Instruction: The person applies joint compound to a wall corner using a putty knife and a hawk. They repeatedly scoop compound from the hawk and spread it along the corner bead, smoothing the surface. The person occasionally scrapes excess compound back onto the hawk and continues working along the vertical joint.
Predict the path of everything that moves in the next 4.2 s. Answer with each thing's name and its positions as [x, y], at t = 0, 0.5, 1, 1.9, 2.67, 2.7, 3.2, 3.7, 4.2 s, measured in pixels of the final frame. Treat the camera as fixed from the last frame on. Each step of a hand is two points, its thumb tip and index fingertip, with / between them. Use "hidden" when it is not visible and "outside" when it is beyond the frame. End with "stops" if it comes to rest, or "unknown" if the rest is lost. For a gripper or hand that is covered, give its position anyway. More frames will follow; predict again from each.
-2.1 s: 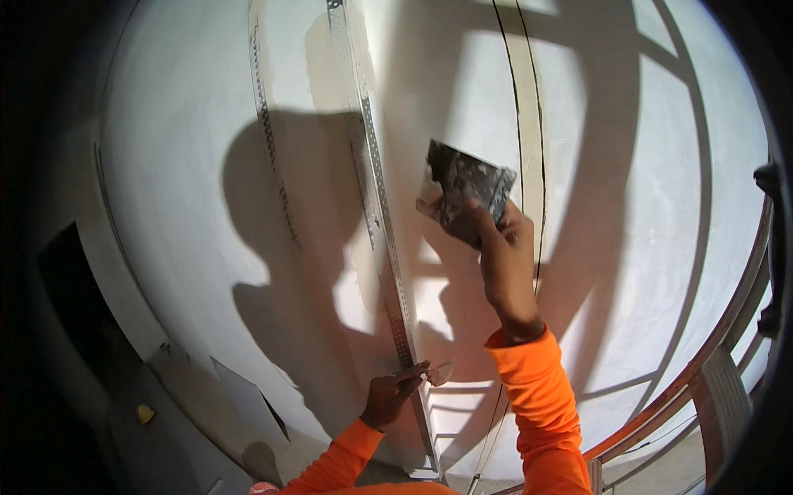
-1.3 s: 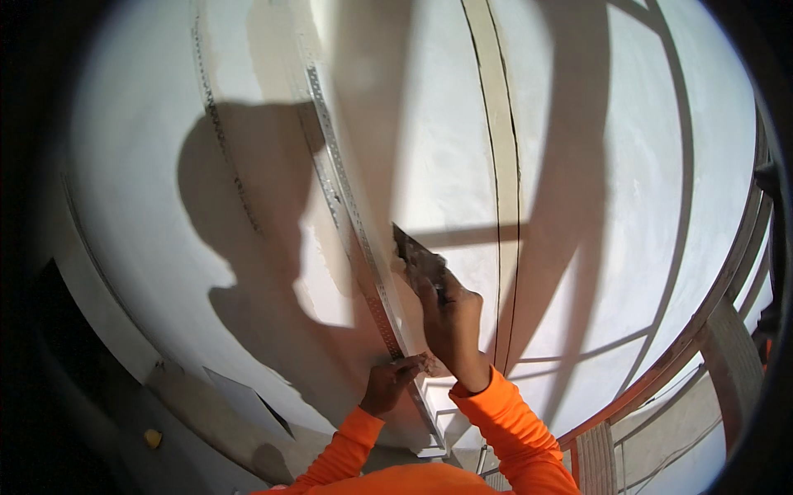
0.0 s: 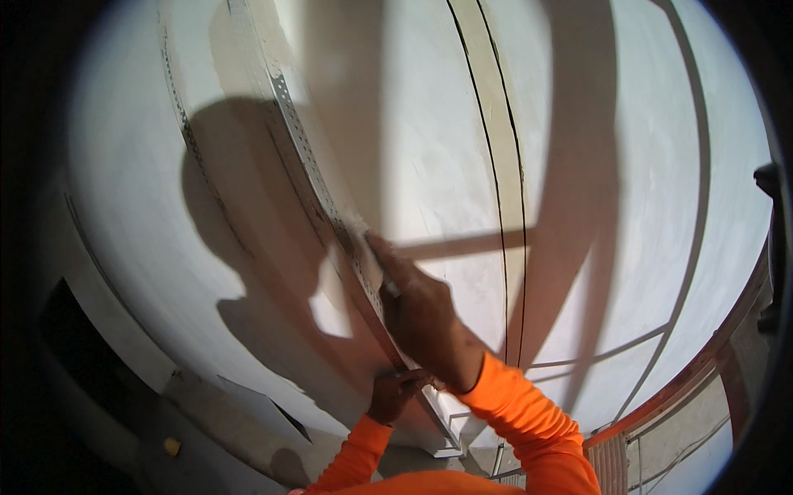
wide rectangular metal scraper blade: [375, 262] [364, 237] [401, 306] [495, 370] [493, 378] [489, 380] [514, 387] [489, 390] [408, 143]
small narrow putty knife: [428, 379] [439, 373] [440, 376] [418, 376] [438, 381] [438, 382] [441, 382] [446, 387] [435, 377]
left hand: [423, 378]/[424, 369] [424, 379]/[429, 372] [426, 380]/[430, 372] [421, 379]/[421, 367] [412, 388]/[419, 379] [413, 388]/[420, 380] [420, 389]/[423, 382] [427, 395]/[431, 388] [424, 385]/[424, 378]
right hand: [392, 300]/[377, 248] [393, 256]/[369, 222] [415, 332]/[391, 293] [495, 381]/[495, 364] [489, 392]/[500, 369] [484, 393]/[495, 369] [506, 401]/[507, 390] [499, 398]/[495, 385] [413, 188]/[399, 156]

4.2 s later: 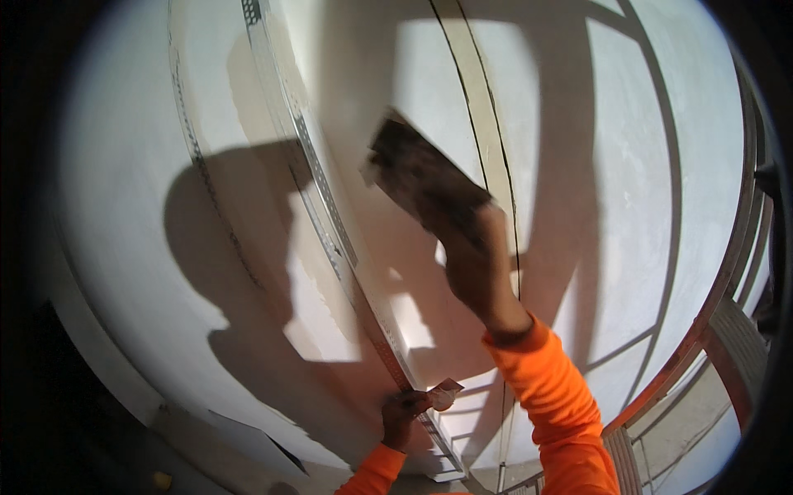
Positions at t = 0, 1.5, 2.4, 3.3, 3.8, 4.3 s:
wide rectangular metal scraper blade: [424, 173] [328, 174] [384, 257] [282, 142] [390, 352] [508, 369]
small narrow putty knife: [439, 395] [434, 390] [441, 388] [462, 384] [448, 390] [450, 388]
left hand: [429, 403]/[427, 397] [421, 398]/[419, 391] [429, 396]/[429, 392] [445, 395]/[449, 388] [436, 394]/[444, 388] [432, 399]/[436, 389]
right hand: [429, 212]/[416, 185] [361, 176]/[332, 153] [412, 251]/[378, 224] [300, 159]/[286, 126] [420, 380]/[395, 340] [507, 386]/[509, 368]

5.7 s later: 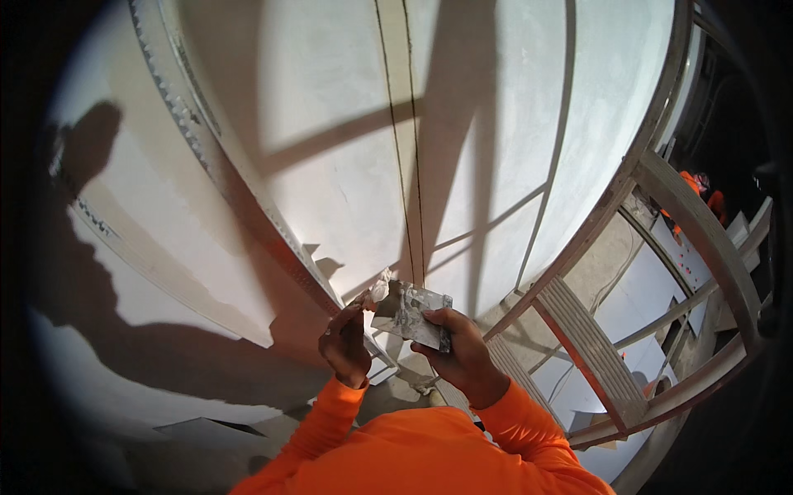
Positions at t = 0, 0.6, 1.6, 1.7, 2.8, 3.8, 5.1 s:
wide rectangular metal scraper blade: [413, 313] [391, 218] [307, 197] [308, 175] [248, 45] [215, 95] [216, 108]
small narrow putty knife: [372, 297] [353, 304] hidden hidden [358, 310] stops
left hand: [358, 316]/[355, 306] [337, 323]/[338, 309] [340, 330]/[338, 321] [340, 329]/[339, 320] [345, 322]/[346, 312] stops
right hand: [433, 311]/[420, 307] [408, 226]/[387, 235] [324, 226]/[308, 190] [320, 204]/[304, 163] [278, 82]/[245, 49] [251, 115]/[218, 75] [250, 113]/[210, 56]

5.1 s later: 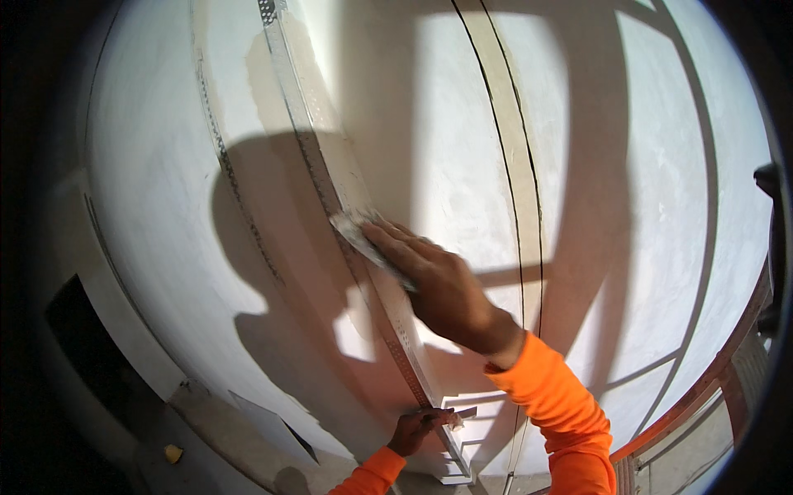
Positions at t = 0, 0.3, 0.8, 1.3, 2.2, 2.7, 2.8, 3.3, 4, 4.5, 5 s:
wide rectangular metal scraper blade: [369, 245] [339, 91] [385, 257] [423, 354] [411, 286] [513, 369] [518, 381] [484, 427] [414, 473] [440, 487] [498, 475]
small narrow putty knife: [455, 416] [454, 417] [454, 417] [449, 419] [461, 417] [455, 415] [443, 410] [433, 424] [403, 441] [409, 442] [436, 419]
left hand: [439, 418]/[446, 413] [437, 419]/[443, 413] [441, 419]/[445, 414] [437, 419]/[443, 414] [444, 418]/[455, 412] [431, 419]/[440, 410] [419, 420]/[428, 407] [408, 432]/[421, 419] [390, 449]/[404, 439] [390, 443]/[398, 443] [426, 449]/[434, 445]
right hand: [396, 253]/[367, 208] [380, 120]/[343, 95] [416, 271]/[380, 242] [432, 379]/[414, 346] [433, 283]/[427, 269] [526, 378]/[524, 364] [531, 393]/[531, 374] [485, 442]/[497, 426] [422, 484]/[421, 474] outside/[451, 488] [511, 482]/[506, 469]

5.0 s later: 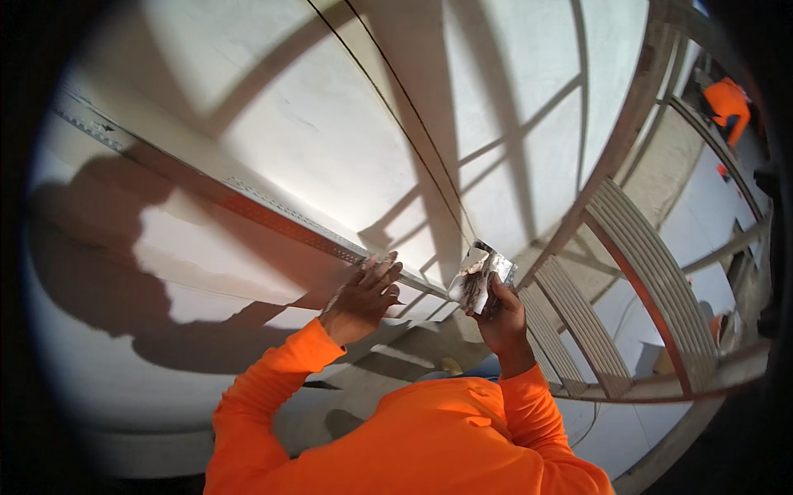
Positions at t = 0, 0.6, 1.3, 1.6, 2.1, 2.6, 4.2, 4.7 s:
wide rectangular metal scraper blade: [481, 278] [481, 280] [477, 273] [474, 278] [402, 269] [407, 259] [430, 249] [413, 224]
small narrow putty knife: [372, 266] [357, 283] [399, 301] [420, 302] hidden hidden hidden hidden
left hand: [389, 303]/[393, 294] [383, 308]/[385, 296] [414, 312]/[413, 299] [425, 310]/[428, 296] [427, 308]/[428, 294] [424, 306]/[427, 291] [426, 308]/[430, 293] [425, 313]/[429, 297]
right hand: [499, 277]/[482, 267] [487, 282]/[488, 282] [477, 271]/[472, 272] [474, 276]/[470, 280] [410, 280]/[406, 270] [405, 256]/[409, 267] [426, 241]/[425, 257] [425, 228]/[420, 242]

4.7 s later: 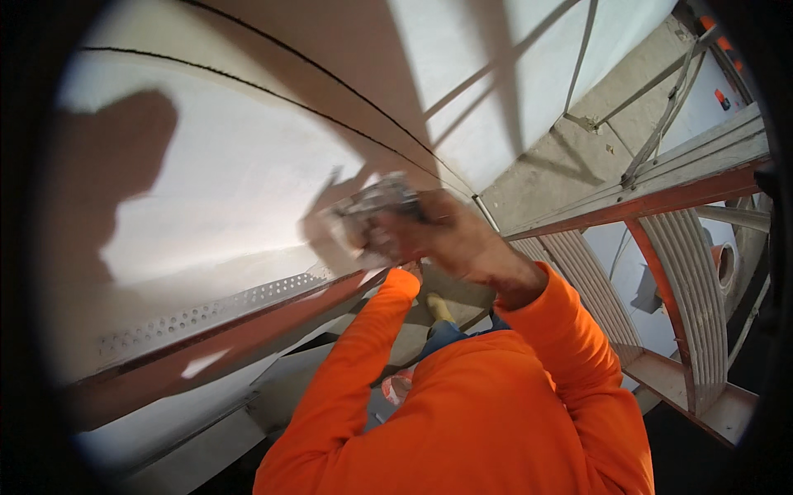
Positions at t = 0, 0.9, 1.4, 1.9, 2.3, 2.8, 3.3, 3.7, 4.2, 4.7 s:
wide rectangular metal scraper blade: [372, 220] [462, 231] [454, 235] [451, 223] [441, 235] [442, 229] [440, 227] [440, 226] [461, 234] [457, 249]
left hand: [412, 265]/[414, 246] [427, 249]/[432, 234] [423, 255]/[426, 239] stops
right hand: [388, 228]/[386, 238] [455, 236]/[453, 232] [448, 242]/[449, 239] [447, 223]/[452, 227] [443, 236]/[444, 236] [442, 229]/[446, 231] [441, 227]/[448, 231] [441, 228]/[444, 230] [461, 231]/[463, 232] [457, 245]/[454, 246]

